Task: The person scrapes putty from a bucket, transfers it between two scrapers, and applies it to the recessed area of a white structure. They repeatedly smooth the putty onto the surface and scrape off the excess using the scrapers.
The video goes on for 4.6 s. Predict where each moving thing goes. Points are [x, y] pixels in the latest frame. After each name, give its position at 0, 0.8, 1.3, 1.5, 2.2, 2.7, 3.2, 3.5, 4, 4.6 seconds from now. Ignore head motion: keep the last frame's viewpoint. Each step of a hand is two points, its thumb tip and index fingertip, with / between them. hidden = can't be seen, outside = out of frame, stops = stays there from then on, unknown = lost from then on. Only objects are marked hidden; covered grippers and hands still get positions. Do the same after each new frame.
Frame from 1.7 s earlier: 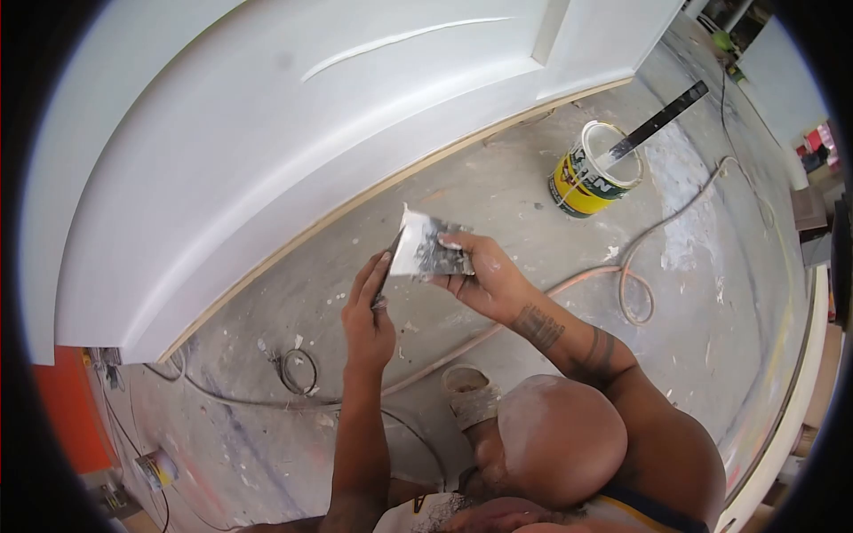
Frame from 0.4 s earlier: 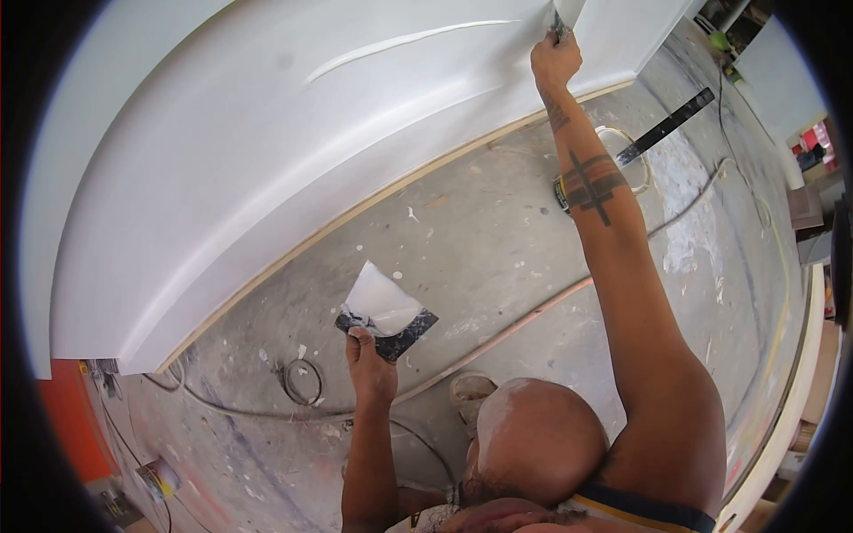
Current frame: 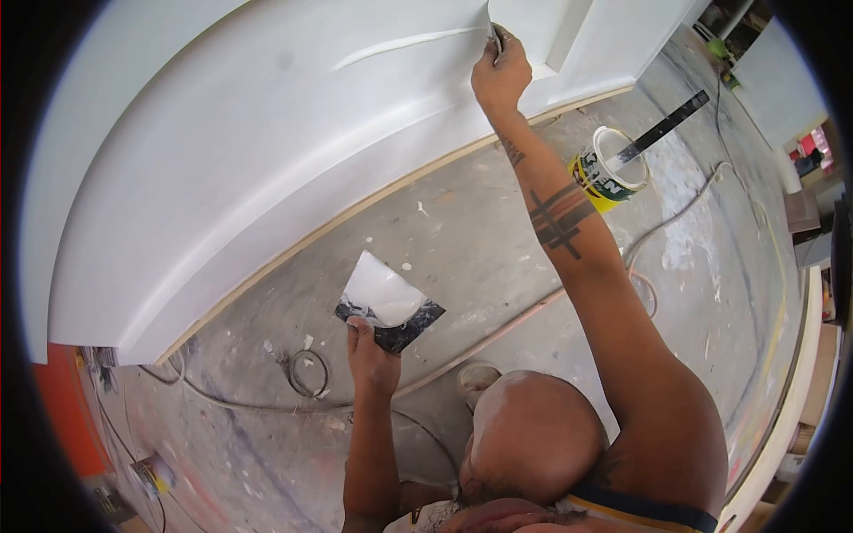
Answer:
wide metal scraper loaded with white putty: [386, 302] [337, 302] [358, 298] [360, 265] [394, 281] [397, 285] [390, 297] [386, 298] [362, 306] [344, 308]
putty-smeared metal scraper: [493, 31] [258, 171] [422, 267] [473, 234] [562, 84] [566, 49] [552, 49] [515, 56] [388, 75] [303, 284]
left hand: [356, 316]/[367, 298] [304, 311]/[324, 294] [330, 295]/[351, 274] [332, 291]/[345, 272] [376, 303]/[383, 293] [376, 306]/[388, 295] [370, 319]/[379, 305] [366, 321]/[376, 306] [332, 327]/[347, 307] [320, 311]/[334, 296]
right hand: [492, 46]/[496, 29] [292, 183]/[262, 158] [461, 274]/[423, 262] [482, 240]/[469, 227] [561, 92]/[561, 86] [565, 56]/[566, 53] [545, 57]/[547, 55] [510, 67]/[513, 56] [387, 101]/[395, 73] [361, 298]/[313, 284]

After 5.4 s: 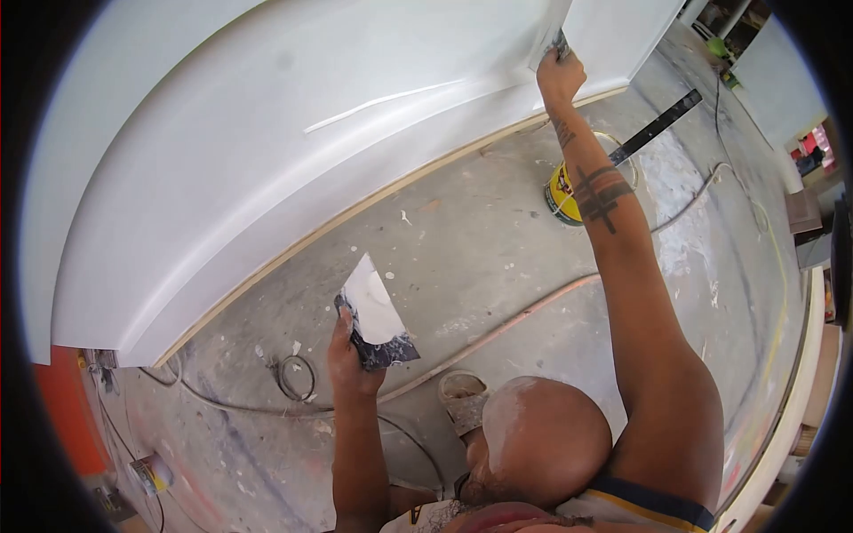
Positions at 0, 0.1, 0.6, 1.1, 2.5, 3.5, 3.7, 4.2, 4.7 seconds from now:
wide metal scraper loaded with white putty: [375, 316] [376, 317] [365, 326] [332, 326] [377, 280] [363, 282] [370, 284] [372, 300] [362, 305]
putty-smeared metal scraper: [554, 48] [557, 37] [514, 38] [315, 99] [430, 277] [466, 231] [435, 255] [541, 86] [543, 54]
left hand: [345, 311]/[363, 290] [345, 311]/[365, 291] [338, 320]/[358, 301] [308, 323]/[323, 309] [367, 303]/[373, 280] [342, 301]/[349, 286] [358, 306]/[360, 285] [361, 321]/[363, 302] [345, 327]/[354, 319]
right hand: [553, 50]/[554, 51] [553, 44]/[554, 45] [508, 48]/[511, 49] [317, 132]/[319, 103] [433, 281]/[427, 281] [477, 252]/[462, 237] [455, 250]/[442, 249] [540, 95]/[539, 95] [542, 62]/[547, 62]

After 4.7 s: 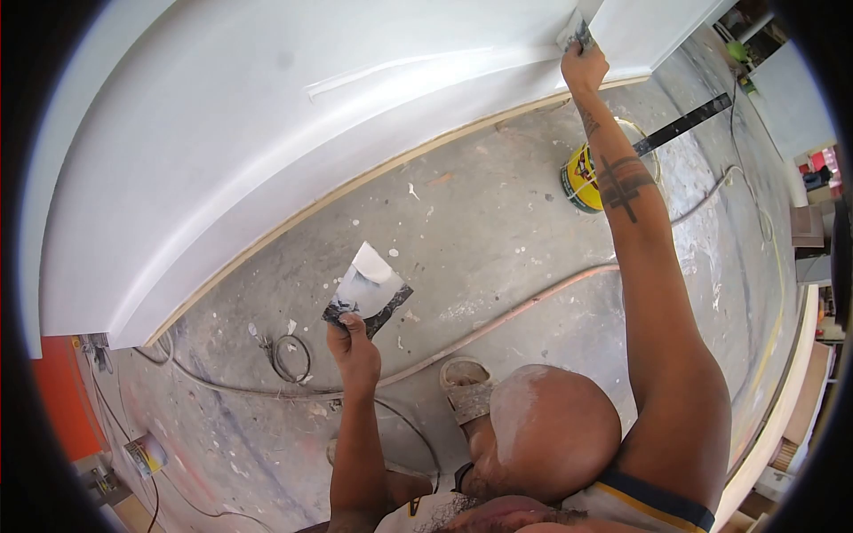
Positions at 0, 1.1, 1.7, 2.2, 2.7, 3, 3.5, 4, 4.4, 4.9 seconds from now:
wide metal scraper loaded with white putty: [367, 289] [333, 300] [287, 310] [344, 300] [370, 301] [379, 302] [383, 300] [379, 301] [379, 304] [375, 309]
putty-smeared metal scraper: [576, 33] [476, 44] [289, 127] [373, 303] [587, 50] [584, 45] [582, 38] [582, 38] [578, 33] [569, 33]
left hand: [347, 313]/[357, 303] [310, 323]/[321, 306] [263, 325]/[277, 301] [325, 304]/[343, 282] [339, 295]/[359, 271] [350, 295]/[370, 273] [355, 294]/[376, 273] [350, 295]/[371, 273] [351, 297]/[370, 276] [346, 302]/[366, 281]
right hand: [574, 41]/[578, 42] [465, 59]/[478, 50] [284, 145]/[301, 122] [413, 320]/[355, 312] [585, 62]/[583, 64] [582, 53]/[587, 55] [576, 46]/[583, 50] [581, 48]/[587, 54] [572, 41]/[581, 48] [561, 43]/[566, 41]

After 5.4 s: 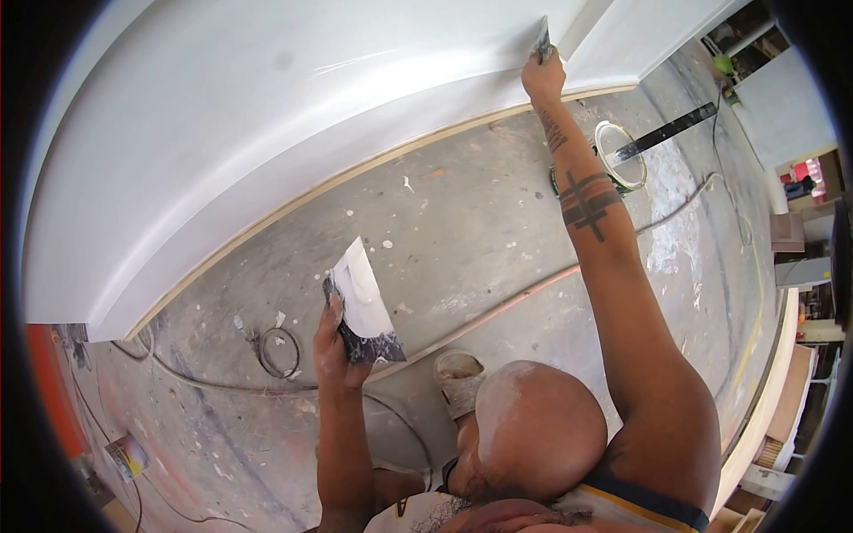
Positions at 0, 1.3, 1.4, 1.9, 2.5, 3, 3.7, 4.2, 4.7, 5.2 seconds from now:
wide metal scraper loaded with white putty: [361, 305] [301, 300] [304, 271] [344, 286] [354, 290] [324, 306] [263, 268] [304, 300] [304, 337] [308, 358]
putty-smeared metal scraper: [541, 40] [269, 274] [319, 334] [574, 61] [573, 31] [444, 46] [273, 336] [335, 162] [225, 184] [222, 197]
left hand: [334, 299]/[353, 277] [280, 304]/[288, 287] [290, 303]/[304, 281] [313, 283]/[330, 260] [324, 285]/[344, 261] [297, 304]/[313, 282] [255, 312]/[267, 290] [272, 301]/[289, 277] [276, 339]/[289, 315] [279, 361]/[286, 336]
right hand: [535, 53]/[540, 47] [307, 284]/[259, 268] [355, 321]/[298, 319] [566, 66]/[563, 59] [565, 40]/[567, 38] [435, 63]/[440, 53] [312, 322]/[251, 328] [394, 149]/[330, 152] [246, 145]/[219, 167] [231, 168]/[216, 187]

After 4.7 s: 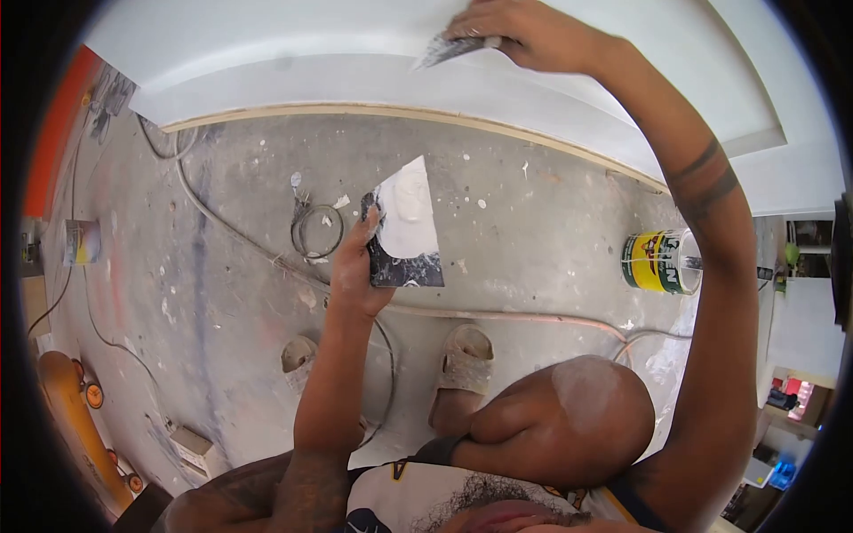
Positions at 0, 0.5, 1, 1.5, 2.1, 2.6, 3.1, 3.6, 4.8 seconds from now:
wide metal scraper loaded with white putty: [404, 227] [392, 248] [425, 246] [447, 249] [511, 253] [477, 242] [471, 240] [474, 242] [427, 230]
putty-smeared metal scraper: [450, 48] [415, 57] [536, 81] [633, 121] [551, 286] [688, 181] [706, 169] [702, 168] [626, 108]
left hand: [376, 210]/[401, 197] [360, 233]/[382, 215] [393, 228]/[418, 215] [419, 228]/[445, 216] [495, 245]/[519, 240] [449, 218]/[470, 208] [447, 215]/[466, 208] [448, 219]/[471, 213] [399, 206]/[427, 200]
right hand: [497, 39]/[460, 32] [447, 43]/[417, 45] [562, 74]/[529, 67] [655, 111]/[628, 107] [568, 304]/[549, 291] [693, 194]/[691, 182] [710, 161]/[709, 165] [702, 157]/[702, 162] [623, 112]/[620, 105]

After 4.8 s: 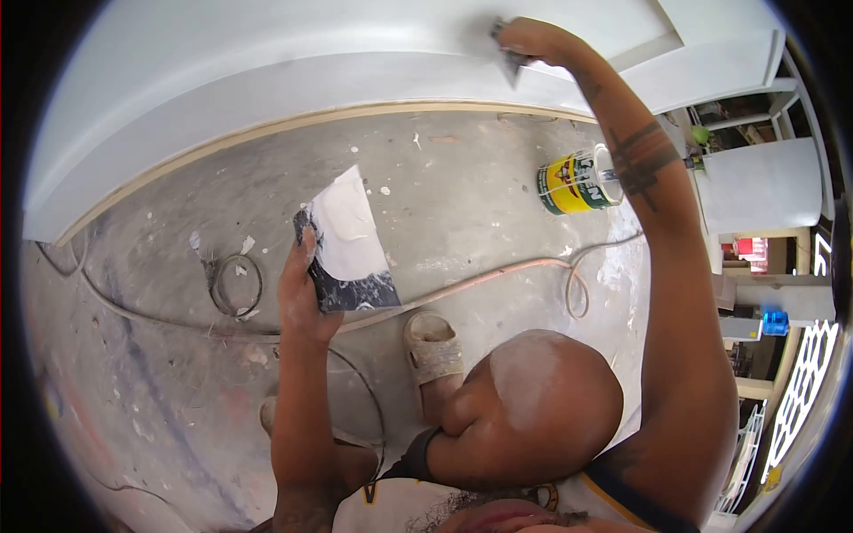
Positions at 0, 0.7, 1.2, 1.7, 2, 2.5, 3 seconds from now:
wide metal scraper loaded with white putty: [345, 245] [411, 216] [411, 115] [402, 62] [441, 52] [449, 103] [448, 152]
putty-smeared metal scraper: [509, 51] [487, 218] [505, 180] [573, 101] [541, 87] [580, 80] [592, 83]
left hand: [308, 231]/[334, 213] [394, 194]/[411, 184] [408, 60]/[391, 88] [383, 68]/[385, 64] [420, 68]/[437, 36] [424, 109]/[441, 98] [427, 142]/[432, 150]
right hand: [507, 55]/[502, 49] [506, 244]/[482, 217] [515, 189]/[507, 184] [596, 91]/[565, 75] [566, 82]/[535, 72] [598, 84]/[589, 75] [592, 94]/[597, 84]

